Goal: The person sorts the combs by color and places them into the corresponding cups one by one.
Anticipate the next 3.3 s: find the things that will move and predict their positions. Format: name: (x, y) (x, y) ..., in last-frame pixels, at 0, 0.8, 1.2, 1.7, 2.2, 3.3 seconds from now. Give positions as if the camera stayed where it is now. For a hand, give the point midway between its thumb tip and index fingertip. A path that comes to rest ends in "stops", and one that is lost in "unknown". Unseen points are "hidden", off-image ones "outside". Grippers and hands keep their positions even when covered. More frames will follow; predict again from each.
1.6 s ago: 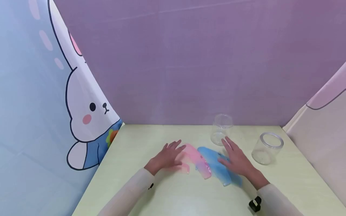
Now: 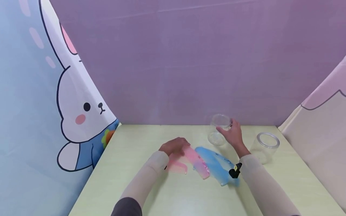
pink comb with printed pattern: hidden (197, 161) (196, 164) (192, 159) (193, 149) hidden

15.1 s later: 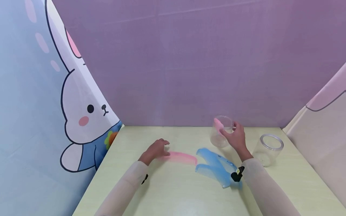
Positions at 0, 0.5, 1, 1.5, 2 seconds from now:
left hand: (168, 150) (164, 158) (162, 162) (161, 161) unknown

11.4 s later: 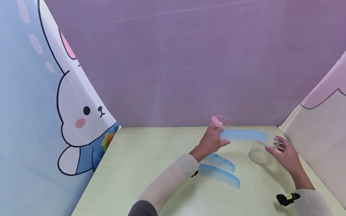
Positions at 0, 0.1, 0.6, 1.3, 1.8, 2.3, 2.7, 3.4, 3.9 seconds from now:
blue comb: (244, 136) (246, 136) (248, 136) (258, 140) (256, 139) (259, 138) (263, 140) (265, 145) (265, 145)
left hand: (226, 136) (228, 136) (233, 133) (247, 133) (240, 138) (247, 137) (253, 140) (225, 151) (208, 162)

